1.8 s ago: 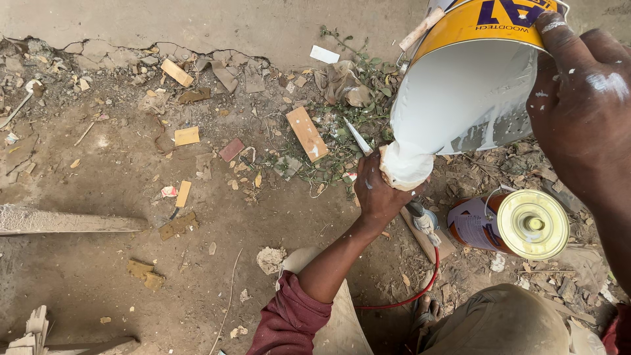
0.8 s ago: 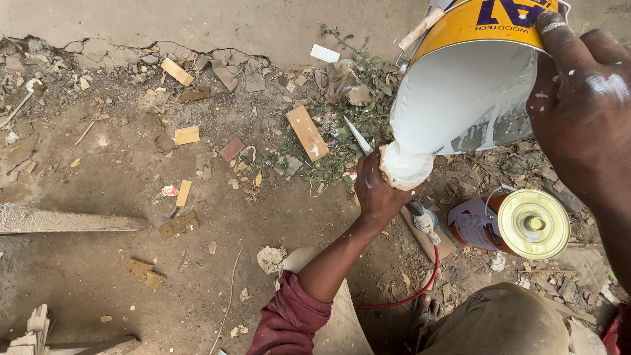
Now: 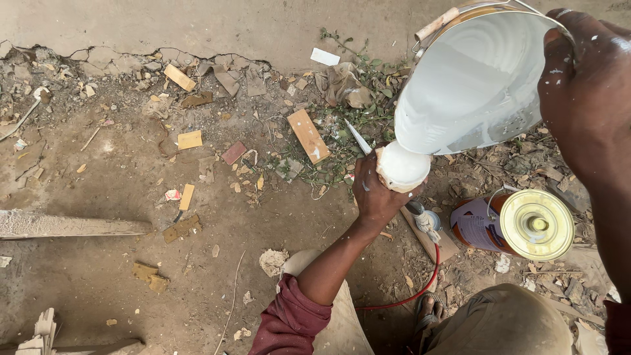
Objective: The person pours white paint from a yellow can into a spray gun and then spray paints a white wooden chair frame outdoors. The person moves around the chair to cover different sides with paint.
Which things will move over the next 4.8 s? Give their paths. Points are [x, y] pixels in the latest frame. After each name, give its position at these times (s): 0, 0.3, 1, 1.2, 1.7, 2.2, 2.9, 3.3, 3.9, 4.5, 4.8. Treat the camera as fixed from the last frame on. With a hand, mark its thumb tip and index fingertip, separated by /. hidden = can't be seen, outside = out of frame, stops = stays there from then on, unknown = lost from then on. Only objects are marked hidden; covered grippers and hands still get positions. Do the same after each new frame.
yellow paint can: [478, 77] [487, 73] [456, 134] [463, 137] stops
paint spray gun: [404, 177] [403, 176] [389, 170] [382, 167] [390, 169] [393, 164] [391, 166] [398, 158] [406, 150] [395, 165] [394, 165]
round metal spray cup lid: [432, 220] [432, 220] [432, 220] [432, 220] [427, 223] [459, 135] [402, 139] hidden hidden [374, 159] [372, 160]
left hand: [423, 181]/[388, 150] [422, 181]/[387, 148] [407, 179]/[376, 143] [405, 178]/[373, 143] [406, 172]/[374, 139] stops
right hand: [559, 41]/[552, 31] [557, 59]/[550, 55] [482, 148]/[483, 147] [485, 164]/[473, 176] [420, 234]/[417, 206] [473, 136]/[464, 126] [388, 140]/[410, 118] unknown

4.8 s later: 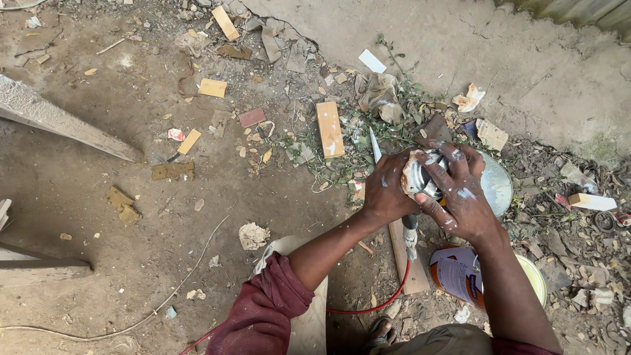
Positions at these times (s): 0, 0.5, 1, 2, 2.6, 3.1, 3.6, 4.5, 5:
paint spray gun: [415, 188] [419, 194] [423, 192] [415, 190] [407, 184] [390, 173] [361, 169] [320, 162] [366, 182]
round metal spray cup lid: [429, 174] [419, 182] [453, 177] [513, 180] [483, 168] [459, 155] [404, 151] [351, 147] [405, 154]
red air hose: [385, 304] [385, 304] [385, 304] [385, 304] [385, 304] [385, 304] [385, 304] [385, 304] [405, 310]
crumpled stained rag: hidden hidden hidden hidden hidden hidden [326, 141] [407, 186] [403, 224]
left hand: [425, 200]/[411, 152] [427, 205]/[415, 157] [436, 205]/[415, 152] [431, 200]/[415, 154] [420, 195]/[402, 146] [418, 184]/[403, 132] [334, 143]/[336, 121] [395, 177]/[408, 155] [385, 255]/[399, 238]
right hand: [415, 199]/[419, 158] [420, 197]/[422, 161] [464, 169]/[455, 113] [431, 183]/[437, 131] [405, 186]/[430, 137] [371, 205]/[379, 191] [366, 193]/[376, 175] [345, 204]/[350, 189] [365, 210]/[381, 188]

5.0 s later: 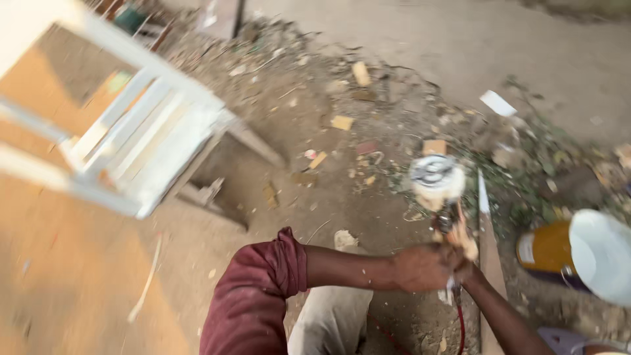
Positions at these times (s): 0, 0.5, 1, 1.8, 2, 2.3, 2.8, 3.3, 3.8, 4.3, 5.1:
paint spray gun: [441, 199] [592, 107] hidden outside outside outside outside [32, 124] outside [147, 156] [169, 148]
round metal spray cup lid: [433, 171] hidden outside outside outside outside outside [24, 39] outside [148, 121] [165, 132]
red air hose: [460, 325] outside hidden hidden hidden hidden hidden hidden outside outside outside
crumpled stained rag: [461, 240] outside [217, 348] outside outside outside outside outside [214, 275] outside outside
left hand: [440, 265]/[456, 252] outside outside outside outside outside outside outside [206, 312]/[230, 285] outside outside
right hand: [437, 225]/[458, 207] [403, 236]/[447, 202] unknown

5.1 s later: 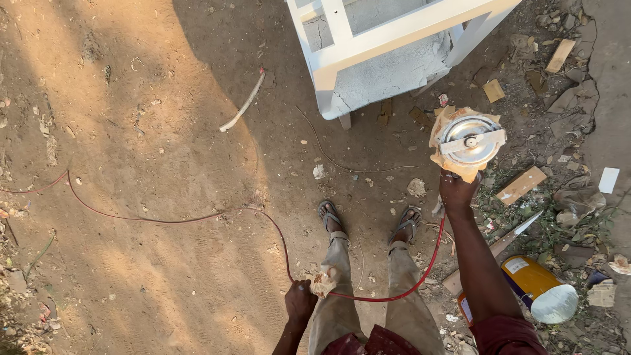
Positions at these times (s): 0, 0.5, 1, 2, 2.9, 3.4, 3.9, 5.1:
paint spray gun: [463, 158] [409, 178] [455, 155] [459, 119] [433, 118] [517, 207] [410, 172] [439, 160]
round metal spray cup lid: [470, 141] [416, 164] [461, 142] [488, 102] [448, 98] [542, 192] [401, 150] [458, 140]
red air hose: [360, 299] [356, 306] [358, 294] [358, 287] [368, 292] [370, 314] [324, 304] [303, 280]
crumpled stained rag: [324, 281] [317, 286] [320, 280] [318, 274] [324, 281] [308, 290] [276, 276] [256, 247]
left hand: [312, 293]/[310, 283] [304, 297]/[303, 286] [311, 290]/[307, 276] [314, 279]/[309, 272] [321, 289]/[318, 274] [297, 299]/[300, 284] [269, 284]/[268, 273] [246, 255]/[248, 243]
right hand: [441, 162]/[446, 153] [398, 188]/[401, 175] [435, 161]/[441, 151] [422, 120]/[434, 118] [402, 133]/[406, 127] [488, 214]/[486, 209] [420, 187]/[428, 180] [410, 174]/[414, 168]

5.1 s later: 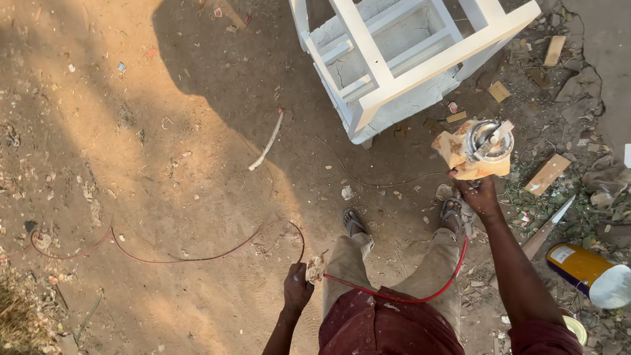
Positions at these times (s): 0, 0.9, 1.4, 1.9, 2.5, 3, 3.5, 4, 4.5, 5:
paint spray gun: [476, 161] [481, 111] [469, 100] [549, 150] [543, 220] [626, 213] [528, 222] [627, 219] [514, 235] [475, 181]
round metal spray cup lid: [490, 140] [479, 94] [467, 83] [552, 134] [559, 205] outside [546, 209] outside [540, 219] [492, 161]
red air hose: [370, 292] [498, 270] [486, 265] [489, 304] [411, 307] [397, 311] [385, 319] [394, 319] [378, 341] outside
crumpled stained rag: [315, 268] [430, 278] [423, 281] [395, 303] [351, 301] [340, 308] [326, 322] [335, 320] [300, 340] outside
left hand: [309, 278]/[308, 266] [428, 286]/[422, 274] [421, 288]/[413, 278] [398, 309]/[386, 303] [352, 313]/[345, 304] [339, 318]/[332, 308] [329, 330]/[322, 324] [337, 322]/[338, 315] [307, 342]/[315, 339] outside
right hand: [451, 177]/[453, 171] [479, 135]/[474, 127] [462, 122]/[459, 112] [535, 175]/[532, 167] [518, 222]/[521, 214] [565, 220]/[571, 217] [504, 240]/[506, 226] [564, 230]/[569, 220] [469, 235]/[477, 230] [446, 202]/[453, 204]

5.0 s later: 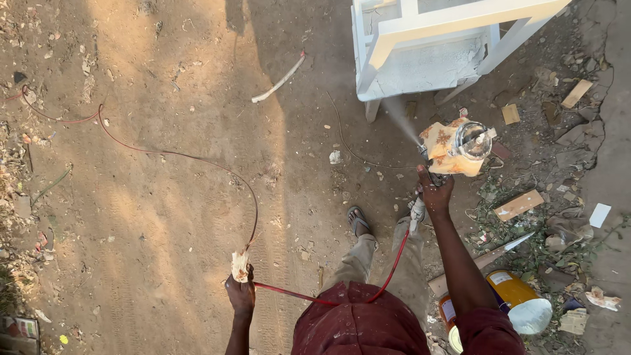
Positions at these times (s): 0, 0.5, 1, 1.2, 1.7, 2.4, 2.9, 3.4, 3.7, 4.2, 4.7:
paint spray gun: [452, 155] [475, 123] [547, 119] [518, 121] [518, 182] [379, 175] [384, 186] [477, 196] [438, 152] [419, 167] [461, 127]
round metal spray cup lid: [474, 140] [487, 104] [596, 96] [539, 98] [561, 177] [384, 162] [390, 176] [490, 195] [440, 140] [413, 163] [465, 112]
red air hose: [315, 300] [387, 305] [424, 300] [423, 313] [348, 301] [294, 299] [279, 286] [307, 266] [321, 279] [325, 258] [325, 251]
crumpled stained rag: [241, 265] [327, 279] [359, 283] [349, 282] [285, 252] [239, 257] [231, 241] [262, 249] [282, 255] [275, 244] [266, 243]
left hand: [247, 267]/[247, 265] [328, 284]/[326, 276] [363, 290]/[356, 277] [350, 290]/[342, 276] [290, 259]/[287, 250] [230, 264]/[239, 256] [227, 242]/[232, 245] [253, 228]/[256, 233] [299, 263]/[289, 244] [285, 247]/[279, 233] [285, 240]/[270, 230]
right hand: [419, 166]/[425, 171] [453, 146]/[460, 145] [496, 133]/[503, 124] [484, 146]/[491, 140] [455, 182]/[462, 180] [363, 181]/[368, 176] [371, 190]/[372, 183] [447, 184]/[455, 176] [428, 171]/[439, 163] [424, 174]/[438, 160] [448, 145]/[457, 141]

